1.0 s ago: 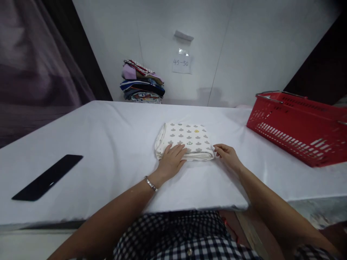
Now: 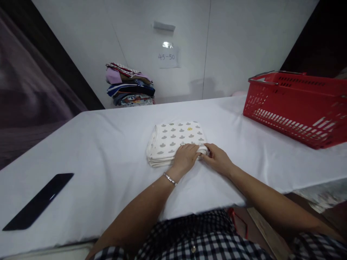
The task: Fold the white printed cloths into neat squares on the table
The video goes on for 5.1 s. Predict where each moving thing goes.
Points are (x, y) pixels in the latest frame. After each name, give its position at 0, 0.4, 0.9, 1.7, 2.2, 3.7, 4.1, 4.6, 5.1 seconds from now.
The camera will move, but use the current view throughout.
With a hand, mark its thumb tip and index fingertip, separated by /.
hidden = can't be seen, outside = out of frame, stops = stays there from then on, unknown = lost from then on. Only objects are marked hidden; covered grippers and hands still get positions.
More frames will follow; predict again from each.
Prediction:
left hand: (199, 153)/(199, 148) (195, 155)/(197, 147) (193, 155)/(192, 151) (189, 153)/(189, 155) (182, 157)/(182, 156) (165, 154)/(170, 155) (158, 161)/(166, 158) (154, 163)/(161, 160) (154, 163)/(158, 160)
right hand: (203, 155)/(201, 146) (207, 155)/(203, 150) (206, 156)/(205, 153) (205, 157)/(200, 154) (205, 156)/(198, 153) (205, 158)/(196, 155) (205, 158)/(197, 156) (205, 160)/(197, 155) (190, 163)/(184, 161)

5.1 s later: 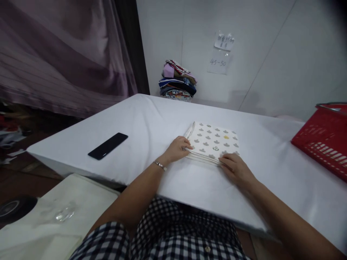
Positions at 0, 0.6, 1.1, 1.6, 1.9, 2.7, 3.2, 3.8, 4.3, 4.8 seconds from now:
white printed cloth: (212, 143) (212, 145) (212, 145) (212, 145) (212, 144) (213, 144) (212, 144) (200, 145) (202, 147) (200, 148)
left hand: (187, 151)/(192, 150) (188, 147)/(189, 149) (187, 145)/(186, 144) (186, 154)/(183, 152) (181, 146)/(183, 146) (196, 136)/(189, 136) (196, 135)/(188, 134) (187, 131)/(183, 129) (186, 131)/(183, 125) (175, 135)/(170, 140)
right hand: (223, 164)/(217, 160) (211, 159)/(205, 157) (199, 158)/(195, 151) (197, 157)/(193, 151) (197, 157)/(192, 152) (201, 151)/(197, 145) (230, 141)/(238, 134) (228, 138)/(230, 134) (228, 144)/(226, 146) (215, 145)/(211, 145)

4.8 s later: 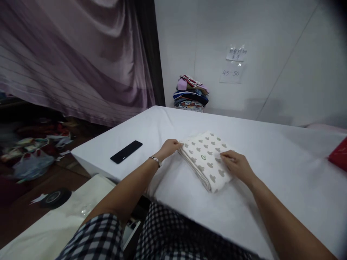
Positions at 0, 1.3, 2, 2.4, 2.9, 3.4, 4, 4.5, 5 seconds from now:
white printed cloth: (208, 159) (211, 159) (216, 156) (211, 154) stops
left hand: (184, 144)/(179, 149) (187, 145)/(178, 143) (193, 135)/(189, 136) (193, 156)/(190, 160) (193, 159)/(191, 164) (194, 156)/(192, 160) (192, 155)/(190, 160) (194, 156)/(191, 159) (193, 151)/(192, 158)
right hand: (223, 157)/(220, 157) (228, 156)/(232, 150) (239, 156)/(242, 151) (211, 161)/(208, 162) (195, 156)/(198, 161) (195, 155)/(197, 158) (192, 158)/(197, 159) (197, 157)/(198, 158) (191, 158)/(194, 160)

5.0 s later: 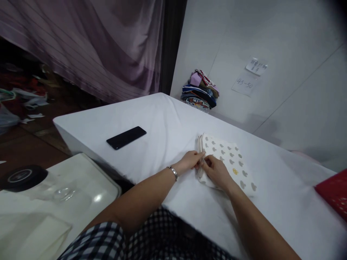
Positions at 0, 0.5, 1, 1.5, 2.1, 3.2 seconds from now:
white printed cloth: (224, 161) (224, 162) (220, 164) (220, 162) (224, 164) (220, 168)
left hand: (204, 154)/(201, 161) (204, 158)/(201, 162) (206, 157)/(202, 161) (204, 156)/(201, 162) (202, 157)/(199, 159) (207, 148)/(200, 149)
right hand: (203, 161)/(204, 164) (217, 159)/(211, 157) (204, 145)/(205, 147) (200, 143)/(201, 146) (238, 158)/(241, 154) (250, 173)/(251, 171)

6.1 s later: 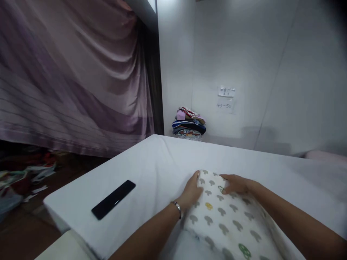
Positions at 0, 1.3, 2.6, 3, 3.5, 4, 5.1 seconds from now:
white printed cloth: (228, 218) (229, 199) (229, 200) (229, 199) (227, 200) (227, 202) (224, 197)
left hand: (202, 190)/(199, 171) (226, 229)/(221, 216) (230, 226)/(229, 232) (234, 235)/(231, 232) (234, 240)/(231, 245) (238, 243)/(231, 248) (201, 186)/(199, 178)

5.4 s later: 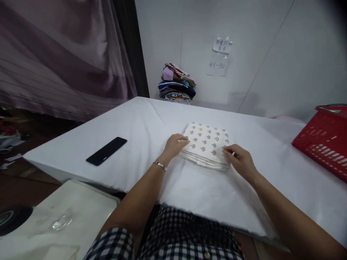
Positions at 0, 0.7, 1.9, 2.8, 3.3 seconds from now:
left hand: (188, 141)/(188, 141) (194, 149)/(195, 151) (196, 153)/(197, 157) (195, 151)/(197, 154) (197, 155)/(197, 155)
right hand: (225, 151)/(223, 151) (211, 156)/(209, 159) (207, 159)/(206, 156) (211, 157)/(205, 157) (211, 159)/(206, 158)

